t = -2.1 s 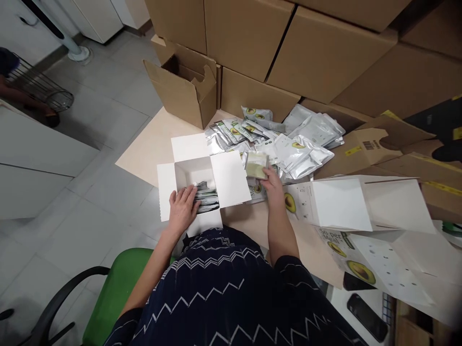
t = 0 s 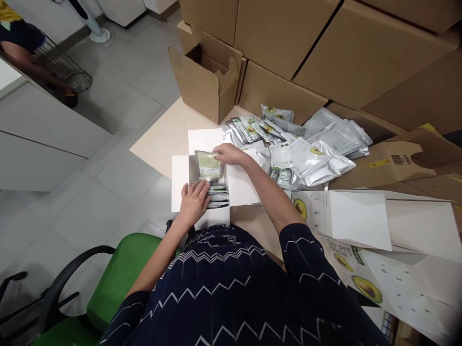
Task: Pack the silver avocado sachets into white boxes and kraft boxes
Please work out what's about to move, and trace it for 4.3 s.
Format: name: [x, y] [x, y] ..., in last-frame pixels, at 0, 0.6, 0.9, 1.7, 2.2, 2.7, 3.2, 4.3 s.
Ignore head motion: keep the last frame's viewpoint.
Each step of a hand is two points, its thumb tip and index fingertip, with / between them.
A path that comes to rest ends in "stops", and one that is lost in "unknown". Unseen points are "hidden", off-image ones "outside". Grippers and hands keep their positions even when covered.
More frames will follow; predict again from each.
pale green sachet: [209, 165] [209, 172] [207, 174] [215, 177] [215, 177] [215, 177] [215, 177] hidden
large silver foil sachet: [258, 156] [258, 156] [258, 156] [258, 156] [262, 162] [283, 158] [289, 125] hidden
left hand: [209, 196]/[210, 183] [209, 196]/[209, 183] [212, 196]/[206, 177] [220, 196]/[209, 173] [219, 195]/[208, 173] [219, 195]/[208, 173] [219, 195]/[208, 174] [221, 195]/[207, 169]
right hand: [217, 157]/[212, 160] [216, 169]/[211, 170] [214, 171]/[212, 172] [260, 146]/[256, 143] [255, 183]/[258, 171] [295, 169]/[294, 171] [291, 143]/[293, 142] [209, 177]/[210, 179]

